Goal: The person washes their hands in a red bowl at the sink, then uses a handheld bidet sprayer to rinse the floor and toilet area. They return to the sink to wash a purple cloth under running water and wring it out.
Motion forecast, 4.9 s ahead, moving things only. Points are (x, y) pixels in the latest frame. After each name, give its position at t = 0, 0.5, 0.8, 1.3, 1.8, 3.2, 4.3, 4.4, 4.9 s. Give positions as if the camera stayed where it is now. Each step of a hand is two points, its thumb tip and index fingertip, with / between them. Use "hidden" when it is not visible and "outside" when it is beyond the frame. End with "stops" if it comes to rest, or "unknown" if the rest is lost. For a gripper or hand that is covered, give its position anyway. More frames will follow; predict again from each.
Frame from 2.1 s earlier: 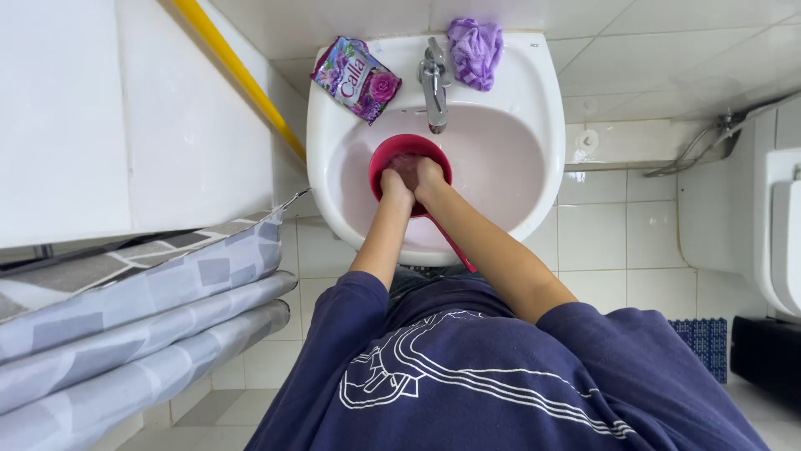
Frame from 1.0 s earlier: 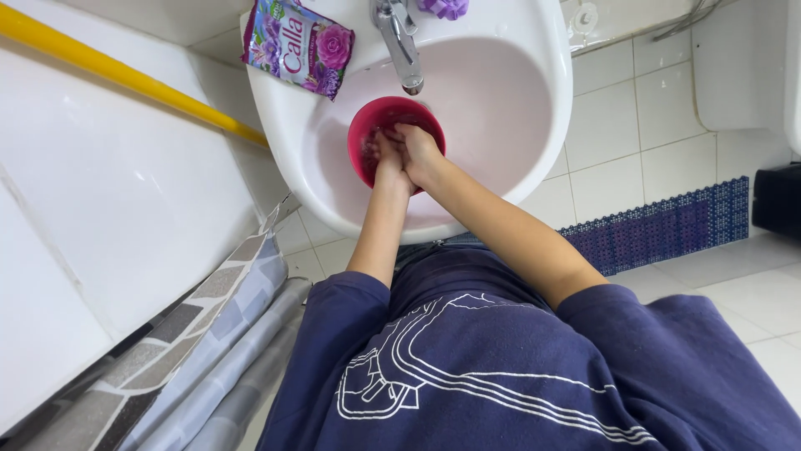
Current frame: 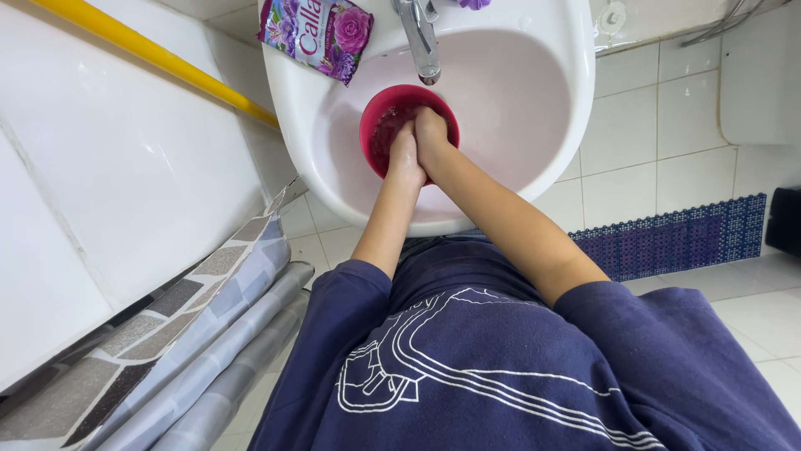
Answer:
left hand: (413, 117)/(425, 118) (411, 118)/(418, 114) (405, 135)/(416, 129) (386, 134)/(405, 119) (413, 119)/(427, 108) outside outside outside outside
right hand: (419, 110)/(408, 111) (409, 130)/(402, 123) (404, 134)/(397, 136) (401, 129)/(383, 132) (423, 96)/(407, 101) (670, 383)/(677, 374) outside outside outside

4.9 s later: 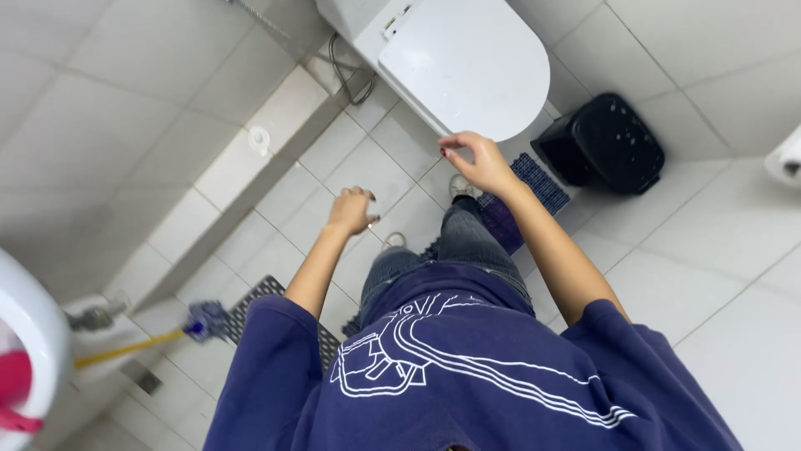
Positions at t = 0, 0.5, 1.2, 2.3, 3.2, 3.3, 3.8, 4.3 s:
chrome handheld bidet sprayer: outside outside outside outside (318, 288) (340, 328) outside outside
left hand: (378, 219)/(371, 201) (421, 177)/(408, 173) (334, 162)/(325, 158) (292, 170)/(291, 168) (394, 204)/(398, 192) (395, 219)/(399, 208) (420, 312)/(395, 314) (360, 403)/(339, 390)
right hand: (446, 154)/(440, 143) (468, 123)/(459, 118) (289, 93)/(282, 87) (234, 13)/(231, 4) (379, 278)/(350, 262) (392, 302)/(373, 283) (415, 387)/(397, 384) (363, 445)/(361, 437)

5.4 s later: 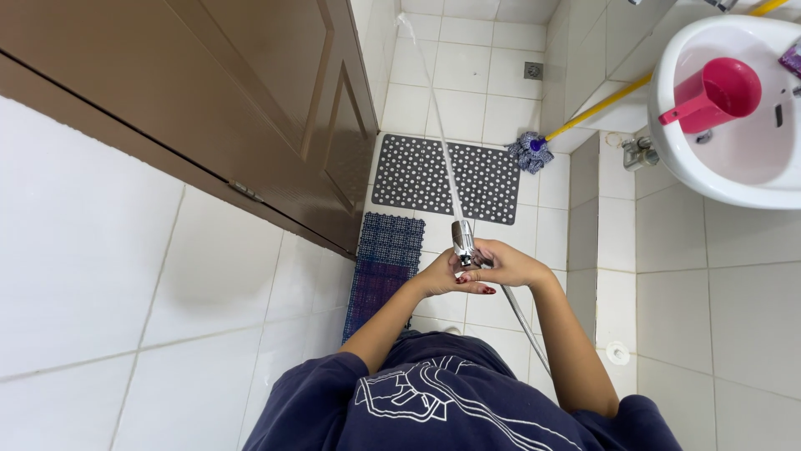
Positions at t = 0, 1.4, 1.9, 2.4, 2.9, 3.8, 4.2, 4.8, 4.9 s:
chrome handheld bidet sprayer: (463, 243) (481, 245) (490, 241) (516, 243) (520, 251) (460, 268) (474, 271) (494, 272) (497, 273)
left hand: (482, 292)/(485, 260) (492, 288)/(496, 263) (501, 284)/(501, 263) (519, 289)/(528, 266) (521, 299)/(531, 276) (484, 306)/(483, 288) (492, 308)/(490, 292) (505, 313)/(508, 297) (506, 313)/(510, 298)
right hand: (463, 280)/(455, 263) (473, 280)/(467, 263) (480, 274)/(474, 260) (499, 275)/(496, 257) (501, 284)/(500, 267) (459, 304)/(453, 291) (470, 306)/(461, 290) (486, 306)/(481, 290) (489, 305)/(485, 289)

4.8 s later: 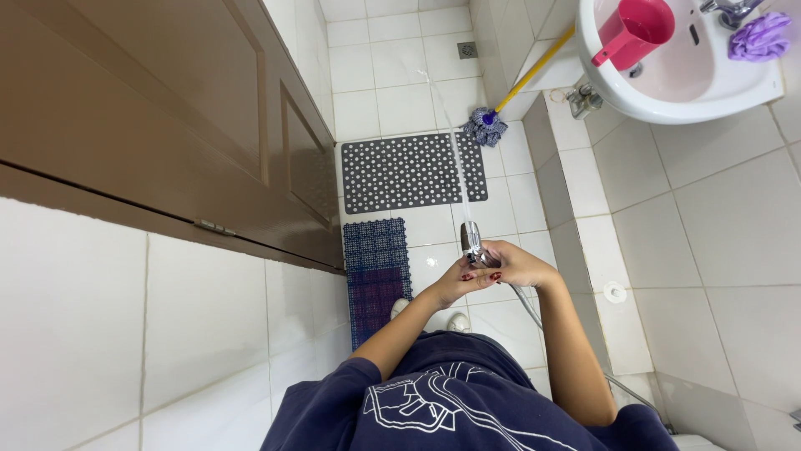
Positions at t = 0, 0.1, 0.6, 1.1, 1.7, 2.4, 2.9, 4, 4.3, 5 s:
chrome handheld bidet sprayer: (473, 244) (476, 245) (484, 248) (481, 260) (490, 253) (474, 251) (465, 233) (474, 252) (472, 254) (488, 257)
left hand: (493, 280)/(493, 265) (494, 280)/(495, 265) (503, 289)/(506, 268) (505, 294)/(505, 277) (507, 290)/(509, 269) (501, 290)/(502, 268) (480, 272)/(483, 255) (497, 290)/(497, 269) (494, 287)/(497, 270) (507, 288)/(512, 279)
right hand: (474, 278)/(465, 264) (476, 276)/(469, 263) (484, 283)/(476, 267) (486, 292)/(478, 281) (491, 287)/(482, 272) (479, 287)/(471, 274) (464, 265)/(456, 251) (478, 286)/(474, 274) (478, 288)/(471, 277) (494, 289)/(478, 276)

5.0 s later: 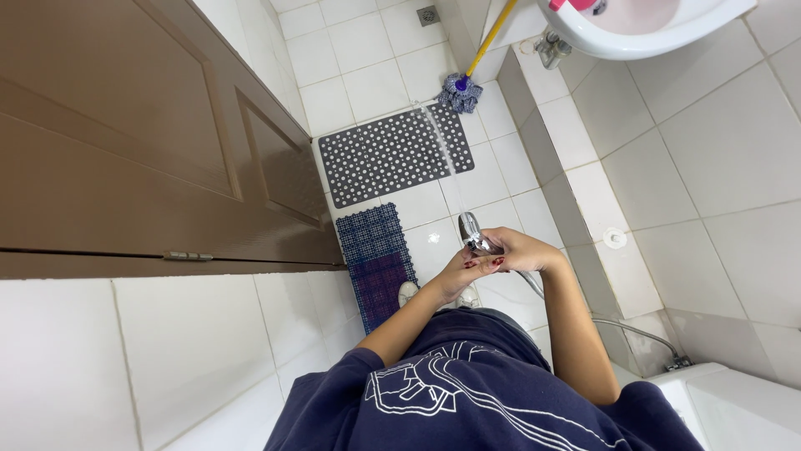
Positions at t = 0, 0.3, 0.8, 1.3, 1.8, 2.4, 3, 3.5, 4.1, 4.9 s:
chrome handheld bidet sprayer: (473, 234) (476, 230) (479, 223) (472, 230) (444, 228) (443, 222) (466, 213) (471, 213) (464, 219) (486, 225)
left hand: (497, 263)/(502, 251) (496, 261)/(500, 247) (496, 260)/(502, 243) (490, 267)/(492, 256) (470, 265)/(468, 243) (470, 260)/(468, 240) (488, 254)/(492, 235) (491, 260)/(493, 238) (483, 267)/(488, 234) (503, 270)/(510, 250)
right hand: (483, 266)/(466, 255) (490, 264)/(471, 250) (486, 255)/(478, 244) (474, 263)/(470, 252) (453, 262)/(444, 247) (451, 256)/(439, 244) (476, 250)/(461, 230) (475, 253)/(461, 231) (463, 262)/(454, 239) (492, 264)/(482, 244)

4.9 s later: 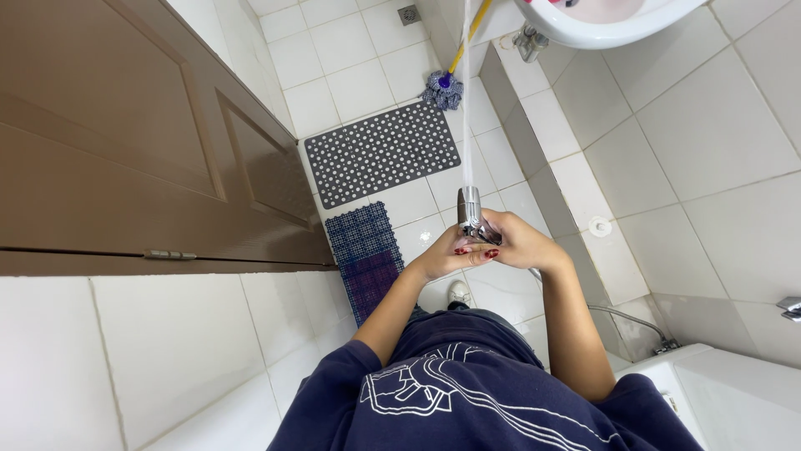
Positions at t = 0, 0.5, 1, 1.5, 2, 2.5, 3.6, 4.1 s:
chrome handheld bidet sprayer: (471, 214) (452, 224) (463, 232) (459, 230) (434, 240) (432, 245) (430, 269) (429, 268)
left hand: (489, 257)/(495, 239) (472, 264)/(475, 246) (479, 274)/(487, 261) (479, 272)/(482, 256) (464, 284)/(463, 228) (468, 283)/(459, 222) (472, 294)/(452, 236) (473, 288)/(461, 270)
right hand: (478, 252)/(466, 233) (463, 259)/(450, 244) (469, 267)/(466, 255) (465, 268)/(457, 253) (440, 279)/(434, 256) (454, 273)/(440, 256) (457, 286)/(447, 273) (457, 284)/(450, 272)

